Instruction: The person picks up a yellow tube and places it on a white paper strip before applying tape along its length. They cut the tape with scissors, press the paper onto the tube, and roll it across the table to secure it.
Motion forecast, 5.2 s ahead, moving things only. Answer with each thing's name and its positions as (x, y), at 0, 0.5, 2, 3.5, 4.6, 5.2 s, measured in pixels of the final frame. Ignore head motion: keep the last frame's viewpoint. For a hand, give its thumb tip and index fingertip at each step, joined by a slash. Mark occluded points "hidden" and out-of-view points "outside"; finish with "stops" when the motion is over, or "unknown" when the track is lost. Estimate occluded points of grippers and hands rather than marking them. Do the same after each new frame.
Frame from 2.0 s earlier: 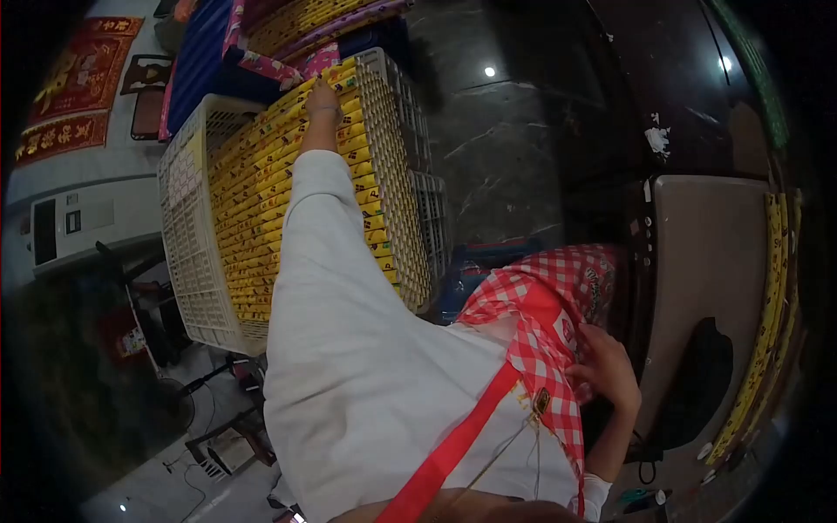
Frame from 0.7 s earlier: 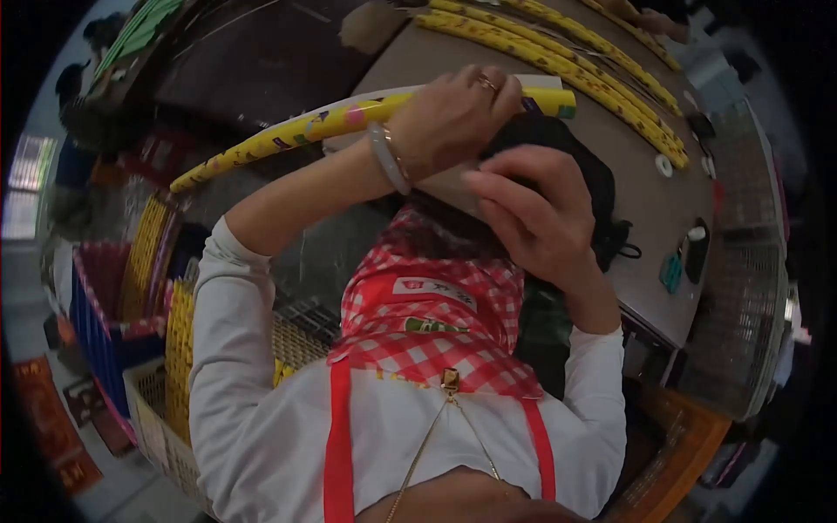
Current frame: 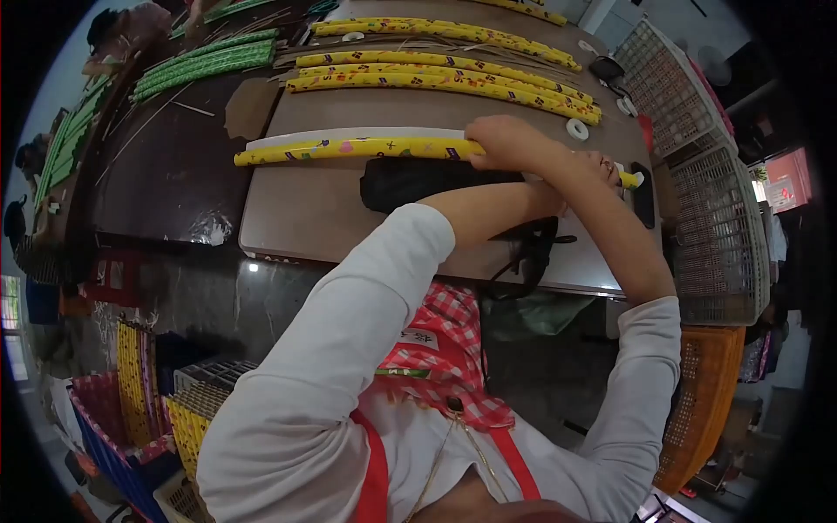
yellow patterned paper-wrapped tube: (451, 149) (465, 138) (456, 147) (454, 142) (479, 160) (478, 165)
left hand: (587, 191)/(606, 166) (477, 178)/(492, 165) (356, 142)/(359, 135) (309, 124)/(309, 116) (353, 161)/(364, 149) (348, 164)/(363, 149)
right hand: (475, 158)/(477, 144) (517, 160)/(518, 145) (518, 152)/(514, 141) (539, 161)/(539, 145) (535, 189)/(533, 171) (637, 180)/(640, 181)

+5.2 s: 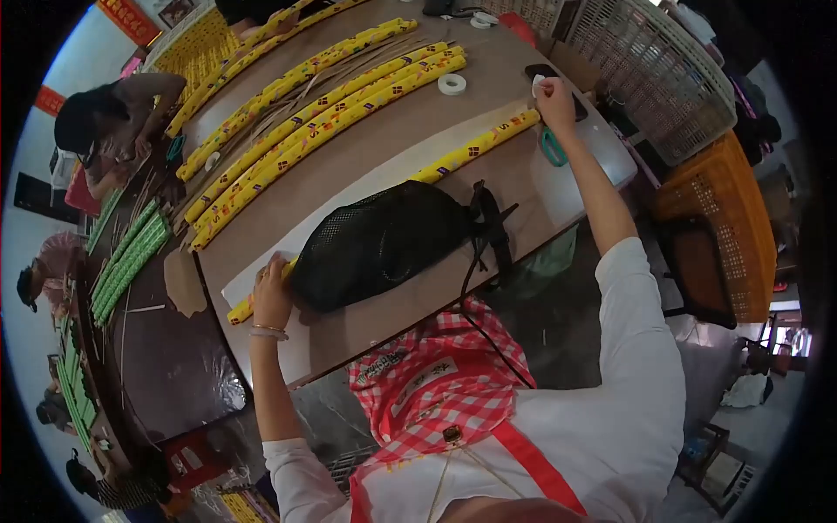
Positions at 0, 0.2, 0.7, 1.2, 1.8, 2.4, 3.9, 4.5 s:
yellow patterned paper-wrapped tube: (386, 192) (376, 198) (377, 197) (358, 205) (339, 218) (354, 208) (332, 230) (332, 230)
white tape roll: (539, 86) (538, 85) (538, 85) (538, 85) (538, 85) (538, 85) (418, 300) (425, 294)
left hand: (281, 282)/(283, 261) (282, 283)/(283, 264) (283, 281)/(283, 261) (280, 274)/(280, 257) (290, 274)/(283, 261) (282, 280)/(281, 260) (340, 342)/(334, 319) (327, 377)/(317, 370)
right hand: (537, 86)/(541, 84) (494, 89)/(495, 85) (440, 92)/(444, 82) (459, 160)/(459, 138) (467, 162)/(457, 135) (468, 165)/(457, 141) (374, 322)/(360, 311) (370, 323)/(361, 313)

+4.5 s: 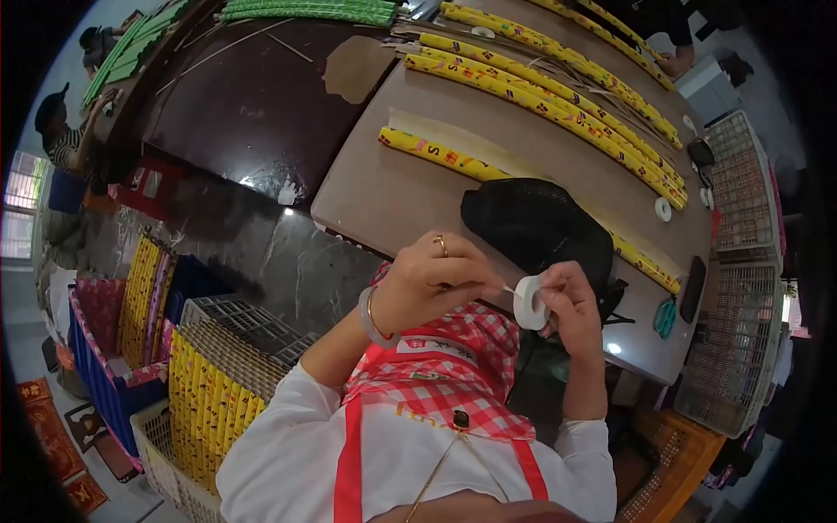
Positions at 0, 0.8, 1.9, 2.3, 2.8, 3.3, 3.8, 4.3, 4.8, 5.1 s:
yellow patterned paper-wrapped tube: (560, 201) (560, 201) (503, 193) stops
white tape roll: (530, 302) (519, 220) (488, 176) (487, 170) (490, 168) (489, 168) (486, 166) (486, 163) (502, 177) (536, 191)
left hand: (481, 293)/(492, 282) (421, 189)/(420, 180) (404, 114)/(398, 106) (398, 111)/(381, 101) (400, 114)/(386, 102) stops
right hand: (544, 293)/(543, 279) (510, 239)/(522, 214) (459, 130)/(465, 139) (452, 123)/(461, 139) (452, 120)/(461, 140) (453, 118)/(460, 138) (452, 116)/(461, 139) (456, 112)/(467, 140) (492, 128)/(500, 142) (500, 133)/(515, 141)

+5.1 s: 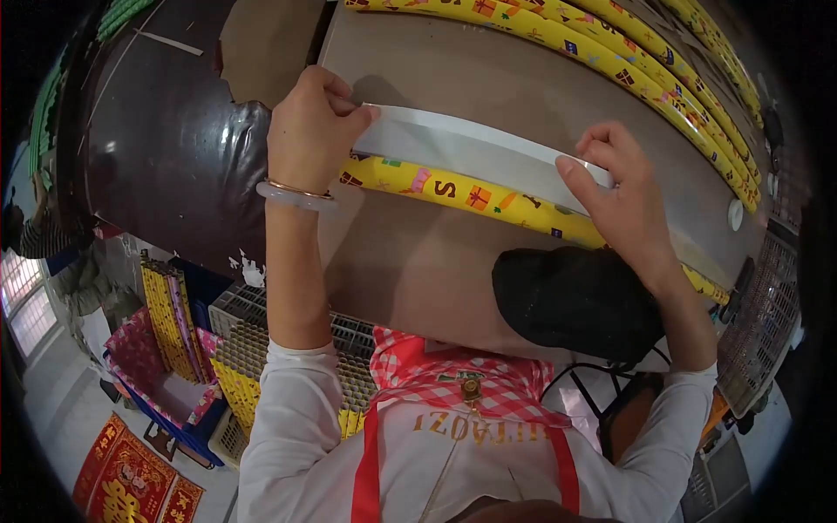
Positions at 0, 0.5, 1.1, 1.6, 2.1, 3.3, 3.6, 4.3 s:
yellow patterned paper-wrapped tube: (556, 221) (558, 222) (555, 222) (554, 221) (557, 223) (571, 228) (583, 232) (583, 229)
white tape roll: (592, 175) (577, 171) (557, 163) (549, 158) (551, 155) (550, 151) (550, 150) (559, 154)
left hand: (372, 112)/(343, 99) (373, 111)/(343, 98) (370, 110)/(342, 97) (370, 108)/(341, 98) (368, 114)/(330, 100) (351, 110)/(347, 105) (398, 131)/(406, 108) (523, 137)/(514, 125)
right hand: (565, 165)/(587, 168) (561, 160)/(581, 169) (554, 157)/(574, 163) (549, 153)/(569, 160) (548, 152)/(571, 157) (554, 151)/(570, 150) (550, 152)/(569, 150) (549, 159)/(577, 156)

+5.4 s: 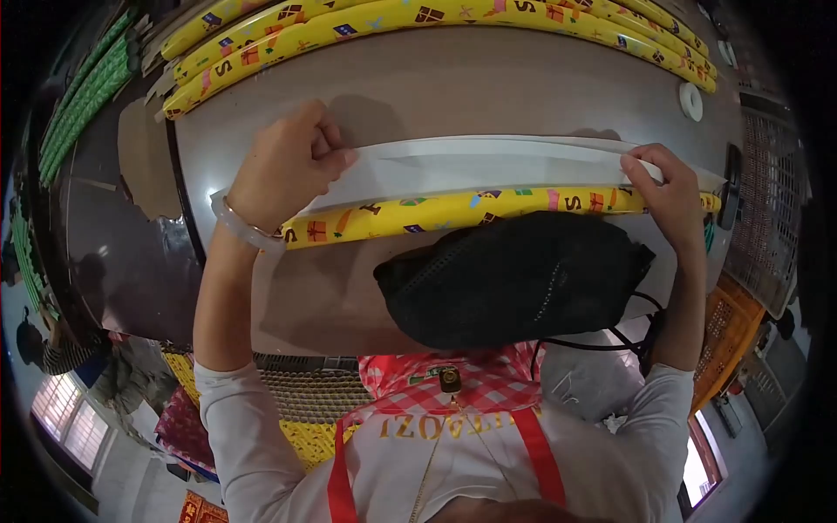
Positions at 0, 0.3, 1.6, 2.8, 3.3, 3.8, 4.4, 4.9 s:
yellow patterned paper-wrapped tube: (468, 207) (483, 205) (497, 201) (506, 192) (494, 172) (499, 200) (513, 199) (531, 205)
white tape roll: (647, 171) (642, 168) (618, 148) (613, 140) (612, 137) (595, 146) (585, 147) (641, 171)
left hand: (349, 154)/(327, 146) (350, 159)/(328, 148) (345, 157)/(324, 137) (371, 149)/(385, 150) (386, 150)/(390, 131) (400, 162)/(388, 135) (556, 151)/(550, 133) (554, 148)/(541, 130)
right hand: (625, 161)/(632, 162) (623, 159)/(636, 160) (606, 145)/(625, 146) (607, 142)/(621, 141) (605, 142)/(620, 144) (589, 150)/(605, 146) (577, 153)/(598, 144) (625, 186)/(650, 168)

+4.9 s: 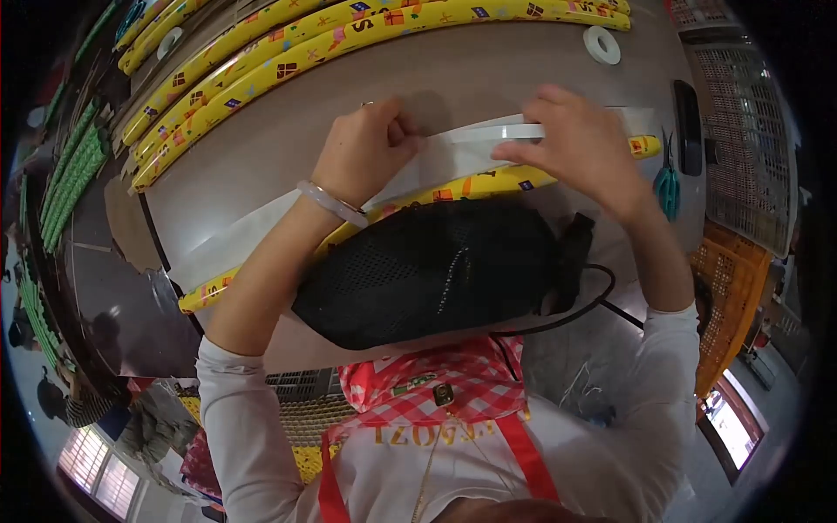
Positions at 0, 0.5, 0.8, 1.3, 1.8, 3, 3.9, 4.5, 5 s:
yellow patterned paper-wrapped tube: (408, 201) (436, 196) (445, 193) (443, 192) (439, 192) (442, 181) (446, 180) (455, 178) (455, 183)
white tape roll: (526, 132) (649, 120) (636, 116) (626, 112) (615, 109) (608, 102) (611, 102) (633, 107) (663, 111)
left hand: (419, 142)/(404, 130) (420, 145)/(405, 132) (419, 145)/(406, 132) (419, 145)/(406, 132) (412, 145)/(410, 117) (521, 113)/(556, 110) (559, 110)/(580, 113) stops
right hand: (506, 153)/(541, 126) (630, 115)/(640, 124) (617, 112)/(634, 113) (610, 107)/(628, 104) (605, 107)/(622, 104) (600, 105)/(615, 97) (602, 101)/(619, 92) (623, 95)/(644, 114) (643, 108)/(660, 118)

